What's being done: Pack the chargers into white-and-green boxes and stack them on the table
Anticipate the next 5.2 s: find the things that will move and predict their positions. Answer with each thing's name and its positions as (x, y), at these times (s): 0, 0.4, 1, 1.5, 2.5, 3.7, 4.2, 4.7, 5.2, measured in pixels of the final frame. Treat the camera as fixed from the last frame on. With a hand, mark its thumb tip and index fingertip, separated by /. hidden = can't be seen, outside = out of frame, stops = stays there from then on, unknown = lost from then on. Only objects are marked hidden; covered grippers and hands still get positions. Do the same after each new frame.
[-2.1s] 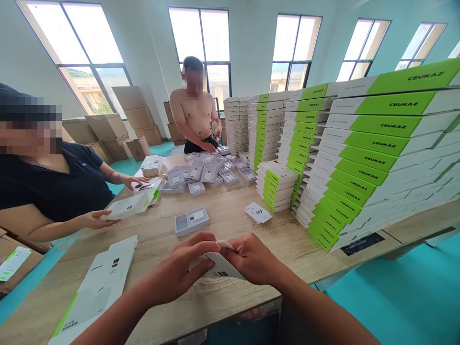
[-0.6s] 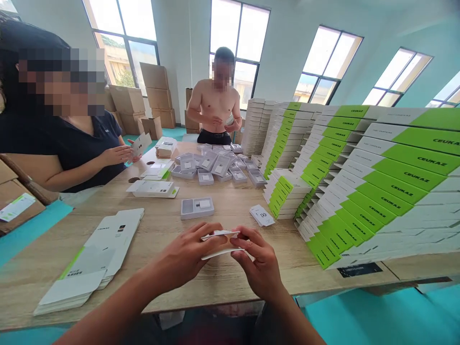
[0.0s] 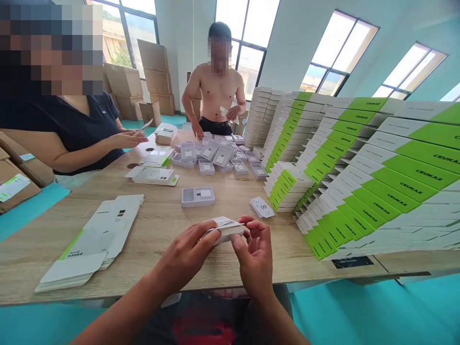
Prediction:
white-and-green charger box: (226, 231) (221, 232) (220, 228) (219, 238) (221, 241) (226, 256) (239, 254) (202, 202) (208, 208)
left hand: (212, 243)/(222, 236) (210, 244)/(219, 238) (203, 240)/(214, 230) (206, 237)/(208, 218) (208, 240)/(209, 220) (213, 243)/(206, 224) (211, 238)/(228, 230) (210, 210)/(208, 201) (206, 212)/(209, 204)
right hand: (236, 235)/(242, 229) (236, 233)/(235, 235) (229, 238)/(232, 224) (232, 238)/(228, 222) (236, 238)/(233, 223) (233, 243)/(239, 216) (239, 228)/(230, 232) (271, 218)/(261, 209) (267, 219)/(262, 212)

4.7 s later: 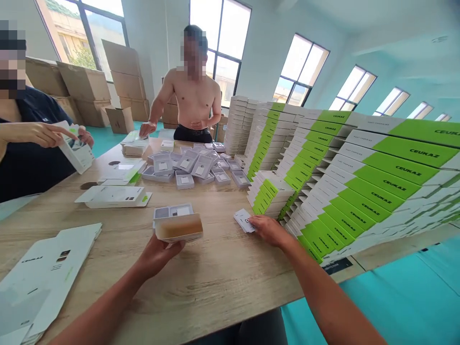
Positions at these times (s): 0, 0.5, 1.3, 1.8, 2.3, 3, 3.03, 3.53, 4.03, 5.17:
white-and-green charger box: (178, 228) (187, 235) (189, 232) (142, 207) (155, 210) (191, 230) (191, 231) (202, 279) (203, 315) (202, 321)
clear tray with charger: (173, 212) (173, 212) (173, 212) (180, 219) (178, 248) (209, 239) (209, 239) (199, 258) (199, 311) hidden
left hand: (187, 239)/(185, 225) (183, 241)/(186, 229) (181, 242)/(179, 226) (138, 217)/(132, 208) (145, 221)/(143, 208) (173, 239)/(179, 223) (173, 239)/(179, 223) (184, 294)/(178, 253) (167, 340)/(184, 327) outside/(184, 323)
right hand: (257, 233)/(246, 224) (254, 235)/(247, 227) (204, 242)/(197, 232) (192, 231)/(189, 209) (194, 268)/(175, 235) (201, 249)/(210, 212) (198, 249)/(207, 212) (215, 285)/(227, 243) (224, 321)/(216, 318) (225, 328)/(212, 327)

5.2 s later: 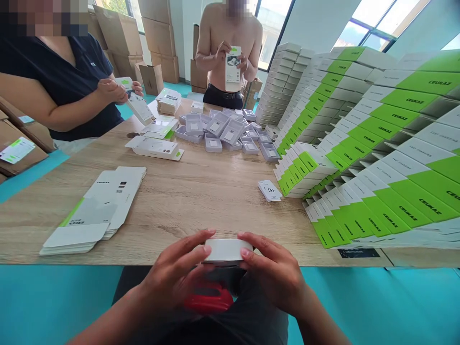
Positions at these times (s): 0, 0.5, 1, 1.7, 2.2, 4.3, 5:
white-and-green charger box: (226, 252) (264, 188) (319, 149) stops
white-and-green charger box: (155, 148) (155, 148) (155, 148) (165, 148) (196, 203) (198, 160) (212, 182)
left hand: (209, 263)/(217, 246) (229, 237)/(245, 230) (196, 242)/(206, 234) (174, 153)/(179, 137) (191, 178)/(199, 174) (195, 172)/(190, 162) (199, 183)/(206, 176)
right hand: (248, 261)/(240, 256) (282, 209)/(295, 181) (274, 190)/(276, 179) (249, 214)/(245, 212) (277, 202)/(271, 195) unknown

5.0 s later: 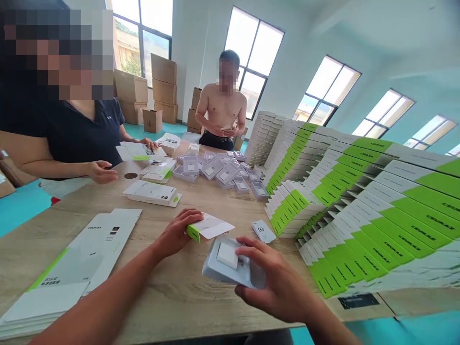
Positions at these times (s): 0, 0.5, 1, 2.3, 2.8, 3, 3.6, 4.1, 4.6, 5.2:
white-and-green charger box: (209, 227) (223, 237) (232, 315) (232, 323) (251, 251) (298, 183) (307, 189) stops
clear tray with charger: (231, 263) (224, 239) (231, 295) hidden hidden hidden hidden hidden hidden hidden
white-and-green charger box: (152, 194) (152, 194) (152, 194) (152, 194) (152, 194) (152, 194) (152, 194) (166, 196) (200, 248) (206, 234)
small white instruction card: (263, 231) (263, 231) (263, 231) (263, 231) (263, 231) (263, 231) (263, 231) (263, 231) (265, 230) (276, 225)
left hand: (197, 229)/(205, 222) (217, 252)/(219, 237) (211, 323)/(214, 292) (208, 340)/(227, 323) (228, 295)/(243, 280) (231, 308)/(240, 289) (94, 254)/(76, 245) (165, 204)/(180, 188) (188, 265)/(202, 236) (192, 258)/(205, 228)
right hand: (243, 294)/(234, 257) (248, 267)/(262, 234) (253, 321)/(252, 295) (254, 340)/(248, 333) (289, 273)/(273, 251) (312, 205)/(304, 192) (233, 275)/(231, 259) (253, 255)/(248, 245) (277, 240)/(265, 232) (285, 232)/(276, 223)

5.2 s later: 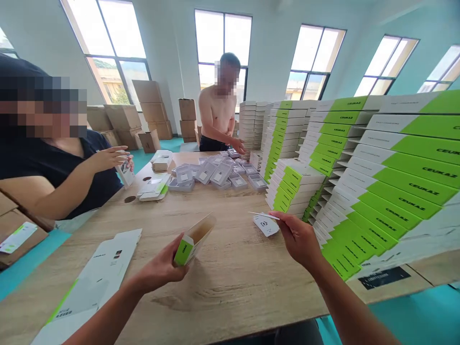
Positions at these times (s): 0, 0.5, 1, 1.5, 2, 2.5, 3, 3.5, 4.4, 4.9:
white-and-green charger box: (194, 241) (197, 245) (191, 235) (183, 222) (178, 217) (184, 217) (189, 221) (201, 239) (209, 251) (228, 304)
clear tray with charger: hidden hidden (218, 178) (219, 185) (225, 253) (227, 260) (227, 257) (225, 270) (220, 277) (225, 289)
left hand: (185, 267)/(197, 233) (197, 255)/(201, 236) (186, 244)/(186, 228) (174, 232)/(174, 221) (176, 228)/(170, 223) (177, 229)/(172, 221) (178, 234)/(175, 222) (189, 250)/(193, 233) (192, 253)/(201, 240) (207, 317)/(199, 285)
right hand: (276, 220)/(265, 212) (216, 238)/(211, 228) (226, 177)/(213, 168) (228, 194)/(219, 176) (220, 245)/(214, 236) (212, 242)/(208, 244) (229, 263)/(230, 236) (249, 299)/(233, 247) (202, 308)/(230, 228) (245, 311)/(240, 288)

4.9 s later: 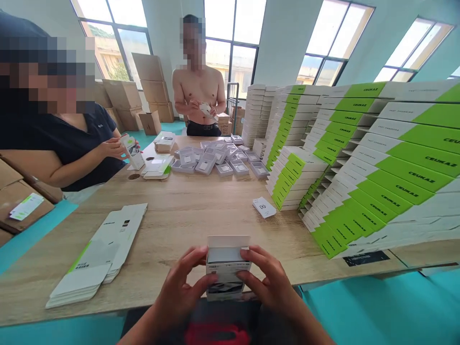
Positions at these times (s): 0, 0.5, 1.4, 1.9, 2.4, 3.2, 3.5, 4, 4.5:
white-and-green charger box: (227, 270) (232, 282) (232, 277) (243, 207) (302, 154) stops
clear tray with charger: hidden hidden hidden hidden hidden (201, 167) (216, 195) (223, 206) (223, 206)
flat white-and-green box: (101, 252) (101, 252) (101, 252) (101, 252) (101, 252) (101, 252) (101, 252) (105, 254) (187, 242)
left hand: (210, 275)/(205, 250) (206, 302)/(214, 300) (212, 291)/(216, 276) unknown
right hand: (243, 273)/(240, 254) (245, 298)/(242, 294) (244, 288)/(238, 289) (258, 221)/(258, 196) (248, 200)/(247, 196) (196, 165)/(196, 163) (217, 197)/(211, 187) (214, 237)/(212, 227) (203, 222)/(190, 233)

